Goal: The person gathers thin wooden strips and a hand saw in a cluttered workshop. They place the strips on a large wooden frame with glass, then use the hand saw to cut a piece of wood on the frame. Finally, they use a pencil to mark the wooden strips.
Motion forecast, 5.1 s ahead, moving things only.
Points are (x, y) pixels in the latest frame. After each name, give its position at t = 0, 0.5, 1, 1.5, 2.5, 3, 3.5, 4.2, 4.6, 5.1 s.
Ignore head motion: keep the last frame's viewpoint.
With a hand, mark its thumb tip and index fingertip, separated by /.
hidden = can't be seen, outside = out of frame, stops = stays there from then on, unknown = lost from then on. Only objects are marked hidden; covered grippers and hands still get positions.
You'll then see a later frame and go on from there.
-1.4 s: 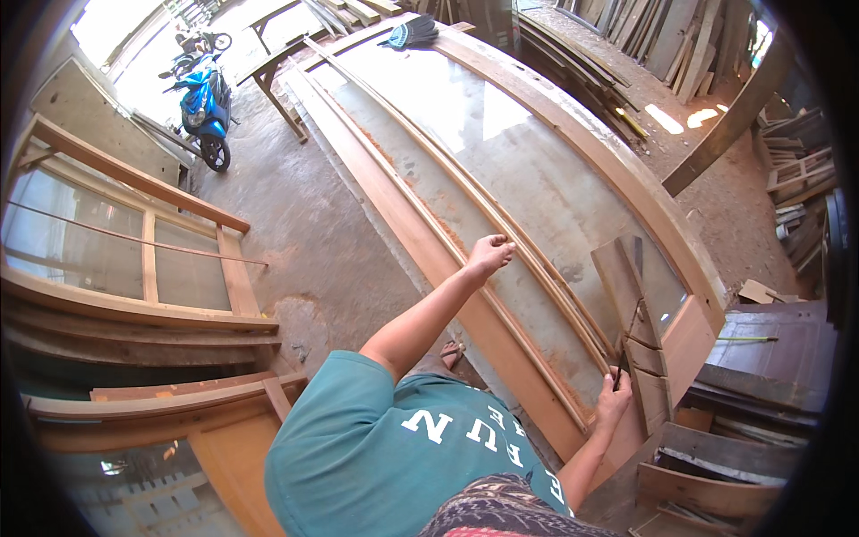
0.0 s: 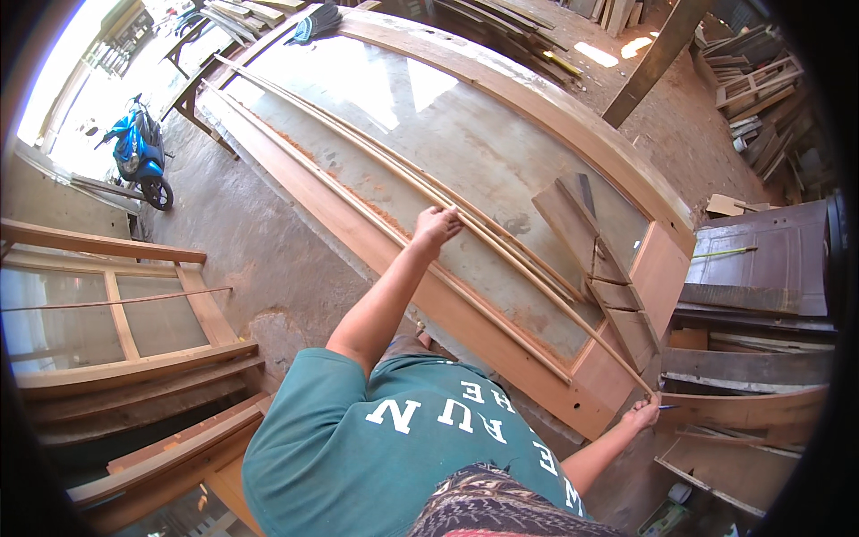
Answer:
long thin wooden strip: (454, 217) (457, 221) (445, 243) (438, 226) (464, 241) (466, 234) (477, 201) (471, 188) (470, 185) (445, 184)
dark pencil: (664, 407) (658, 395) (651, 383) (643, 371) (743, 476) hidden hidden hidden hidden hidden
left hand: (453, 204)/(454, 208) (493, 239)/(490, 239) (509, 286)/(503, 283) (393, 192)/(383, 187) (449, 241)/(458, 234) (457, 230)/(464, 229) (441, 186)/(450, 183) (426, 165)/(433, 161) (425, 162)/(432, 159) (413, 166)/(420, 162)
right hand: (655, 393)/(660, 388) (680, 409)/(675, 411) (669, 430)/(660, 436) (627, 364)/(625, 370) (719, 502)/(745, 478) unknown

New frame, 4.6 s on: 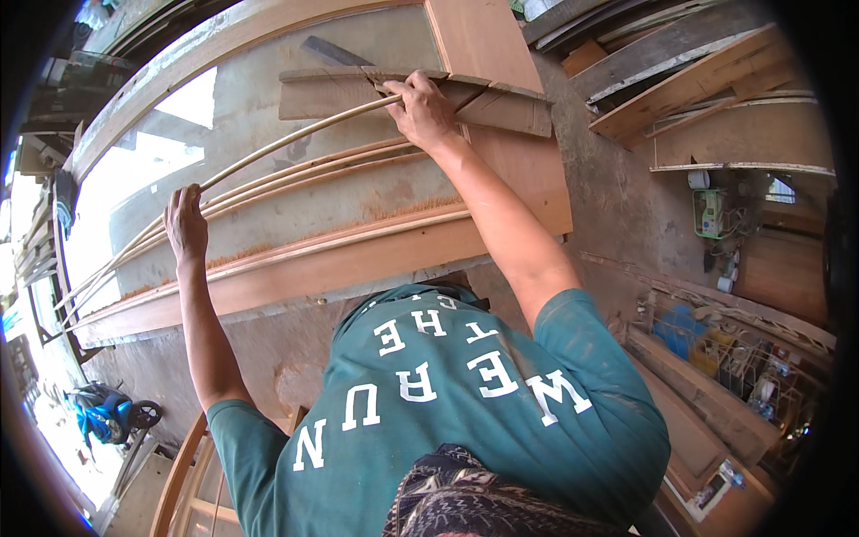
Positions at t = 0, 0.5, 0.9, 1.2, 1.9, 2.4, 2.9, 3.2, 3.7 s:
long thin wooden strip: (228, 172) (223, 188) (245, 198) (273, 215) (281, 215) (280, 213) (281, 215) (269, 216) (271, 216)
wooden miter box: (413, 99) (413, 95) (437, 145) (458, 179) (479, 188) (479, 188) (479, 188) (479, 188) (478, 181)
small wood offcut: hidden hidden hidden hidden (460, 180) (459, 182) (504, 75) stops
left hand: (192, 197)/(194, 186) (189, 210)/(190, 201) (217, 215)/(219, 206) (253, 226)/(257, 215) (269, 225)/(267, 209) (299, 216)/(296, 199) (293, 217)/(295, 204) (270, 223)/(272, 209) (384, 185)/(386, 158)
right hand: (389, 108)/(388, 91) (441, 119)/(440, 63) (479, 167)/(467, 111) (500, 197)/(488, 143) (493, 186)/(489, 157) (465, 189)/(466, 186) (480, 170)/(482, 164) (461, 180)/(461, 168) (495, 159)/(486, 146)

